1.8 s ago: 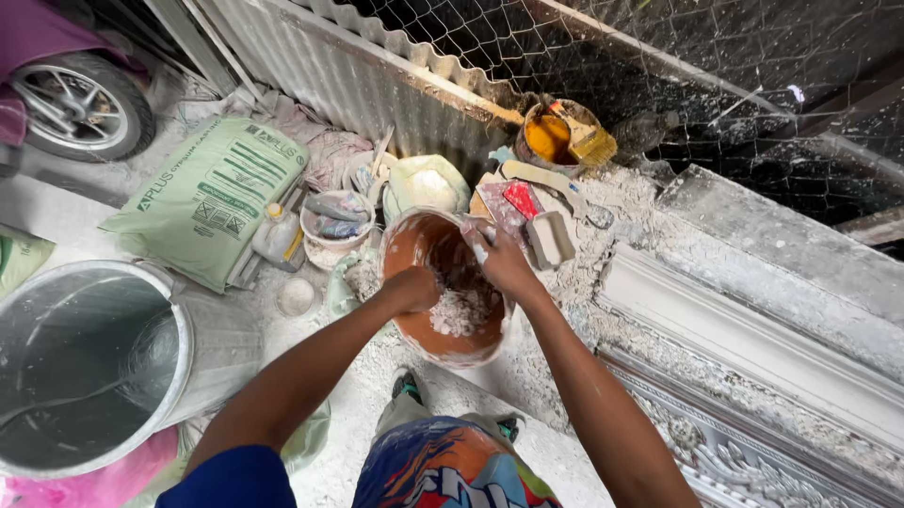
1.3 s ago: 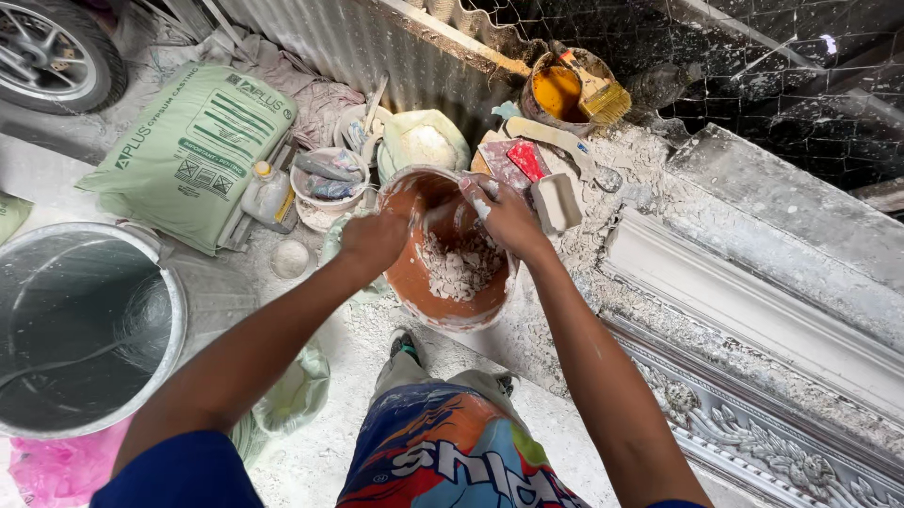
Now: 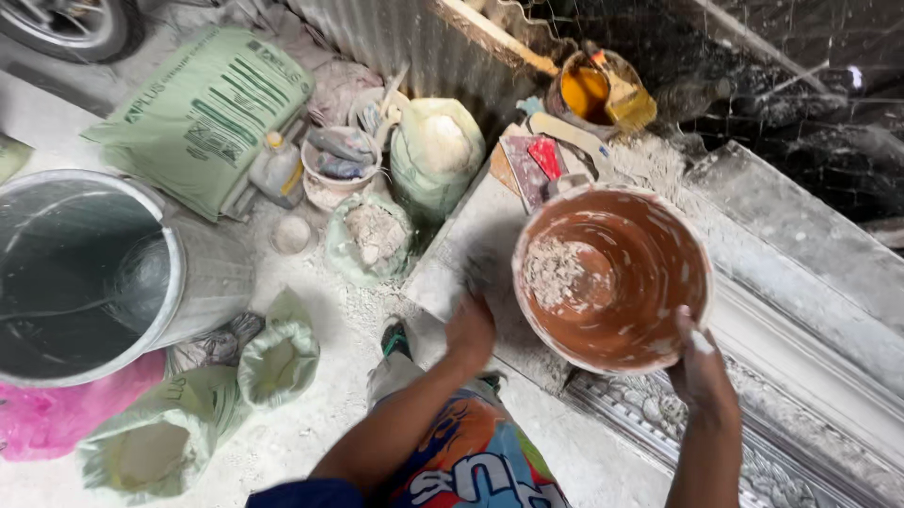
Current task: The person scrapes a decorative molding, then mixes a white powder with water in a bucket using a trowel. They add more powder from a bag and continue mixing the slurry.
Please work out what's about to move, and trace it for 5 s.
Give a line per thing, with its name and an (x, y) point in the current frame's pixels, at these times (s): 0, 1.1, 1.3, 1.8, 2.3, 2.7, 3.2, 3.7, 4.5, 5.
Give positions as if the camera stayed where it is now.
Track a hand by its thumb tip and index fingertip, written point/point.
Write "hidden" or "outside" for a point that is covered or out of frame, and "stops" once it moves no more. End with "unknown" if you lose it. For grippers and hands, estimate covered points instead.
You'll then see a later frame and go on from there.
brown plaster-stained bucket: (612, 279) (607, 287) (603, 297) (534, 313) (366, 253) (364, 209) (386, 184) (409, 178) (484, 266) outside
black-handled putty knife: (475, 279) (419, 257) (482, 192) (528, 185) (528, 185) (528, 185) (528, 185) (528, 185) hidden hidden
left hand: (482, 283)/(463, 272) (418, 266)/(408, 262) (478, 217)/(464, 212) (455, 277)/(481, 274) (282, 274)/(333, 279) (289, 194)/(311, 217) (332, 197)/(307, 179) (346, 162)/(293, 86) (470, 268)/(463, 209) outside
right hand: (685, 310)/(667, 296) (684, 320)/(669, 307) (687, 328)/(671, 318) (635, 337)/(603, 333) (460, 216)/(433, 209) (425, 202)/(413, 190) (471, 162)/(461, 180) (467, 173)/(438, 162) (560, 273)/(533, 257) outside

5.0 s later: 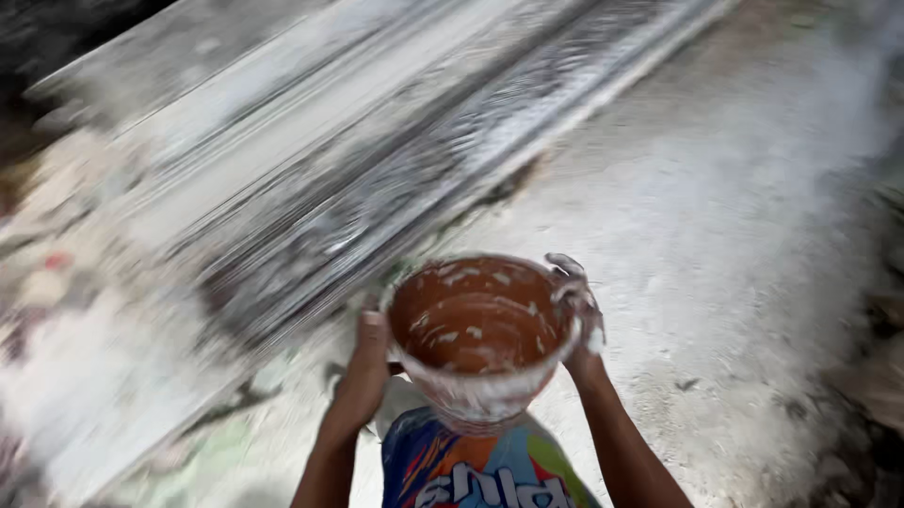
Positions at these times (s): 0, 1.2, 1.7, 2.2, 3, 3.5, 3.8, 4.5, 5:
brown plaster-stained bucket: (480, 336) outside outside outside outside outside outside outside outside
left hand: (366, 315)/(374, 289) outside outside outside outside outside outside outside outside
right hand: (585, 300)/(552, 291) outside outside outside outside outside outside outside outside

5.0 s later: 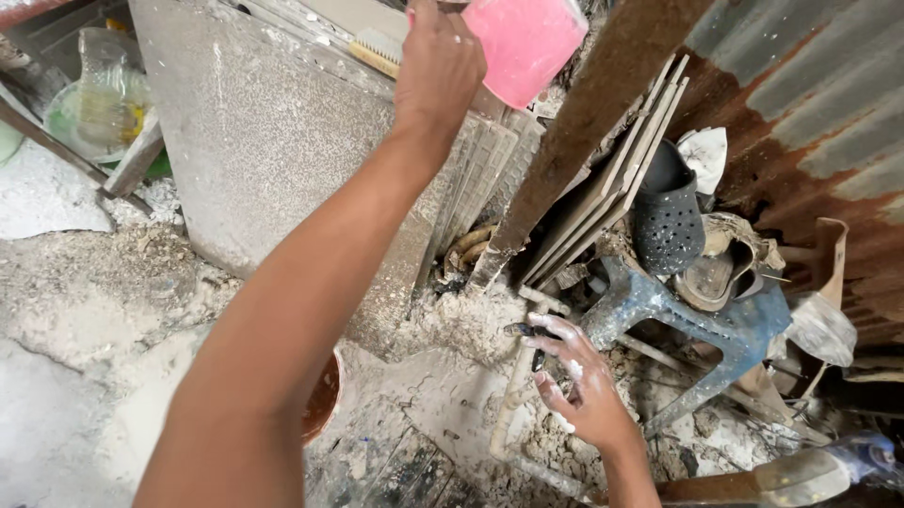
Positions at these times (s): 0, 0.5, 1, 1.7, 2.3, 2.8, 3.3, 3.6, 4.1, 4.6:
pink plastic water dipper: (523, 42) (460, 348) (470, 341) (470, 346) (472, 345) stops
left hand: (436, 75)/(445, 48) (439, 400)/(438, 398) (457, 381)/(450, 396) (450, 380)/(440, 399) (447, 380)/(434, 403) (457, 384)/(443, 407) stops
right hand: (538, 376)/(533, 344) (515, 342)/(525, 319) (520, 320)/(540, 312) (551, 306)/(549, 308) (535, 318)/(535, 306) (545, 328)/(529, 313) (548, 330)/(527, 310) stops

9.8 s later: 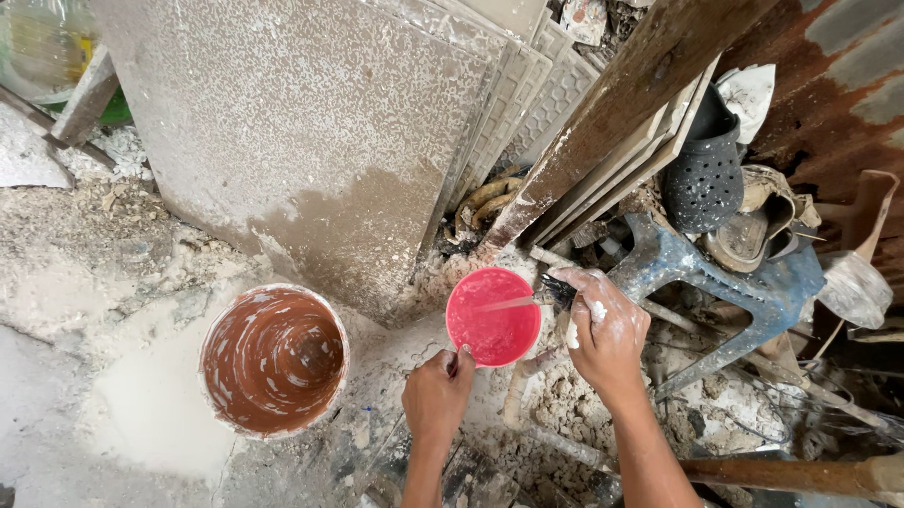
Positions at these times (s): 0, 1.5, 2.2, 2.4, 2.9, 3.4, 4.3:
pink plastic water dipper: (493, 317) (407, 313) (270, 378) (272, 379) (252, 369) (263, 342) (503, 309)
black tap handle: (558, 288) (569, 306) (569, 306) (569, 306) (569, 306) (569, 306) (569, 284)
left hand: (466, 353)/(462, 378) (381, 358)/(377, 387) (281, 407)/(267, 431) (290, 402)/(276, 422) (285, 407)/(273, 411) (298, 392)/(281, 390) (506, 364)/(486, 365)
right hand: (583, 296)/(560, 274) (599, 316)/(576, 309) (336, 383)/(341, 367) (336, 380)/(339, 376) (341, 379)/(344, 382) (435, 366)/(435, 341) (551, 281)/(553, 248)

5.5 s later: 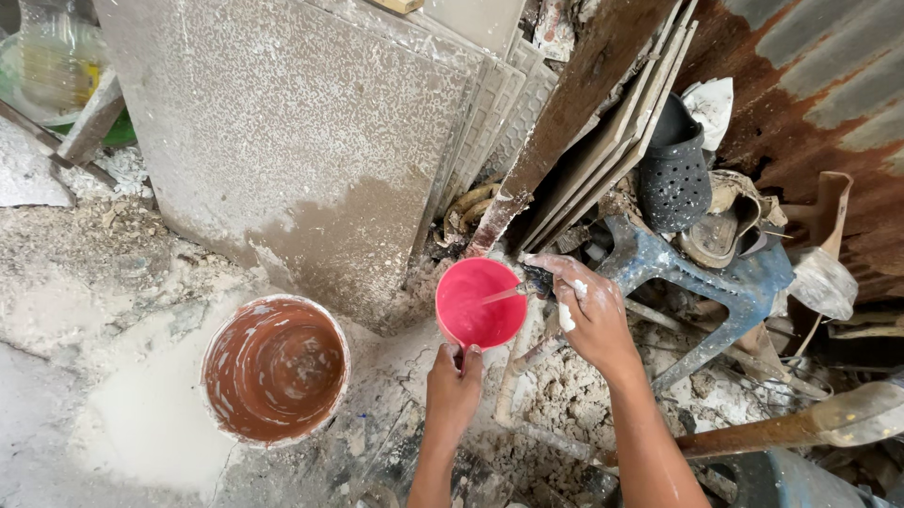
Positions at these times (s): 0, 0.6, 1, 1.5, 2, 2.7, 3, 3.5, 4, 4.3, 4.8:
left hand: (474, 349)/(465, 357) (473, 349)/(465, 354) (472, 348)/(471, 355) (467, 351)/(464, 358) (467, 350)/(468, 361) (464, 352)/(463, 365) (463, 353)/(463, 370) (464, 353)/(464, 371) (464, 354)/(462, 376) stops

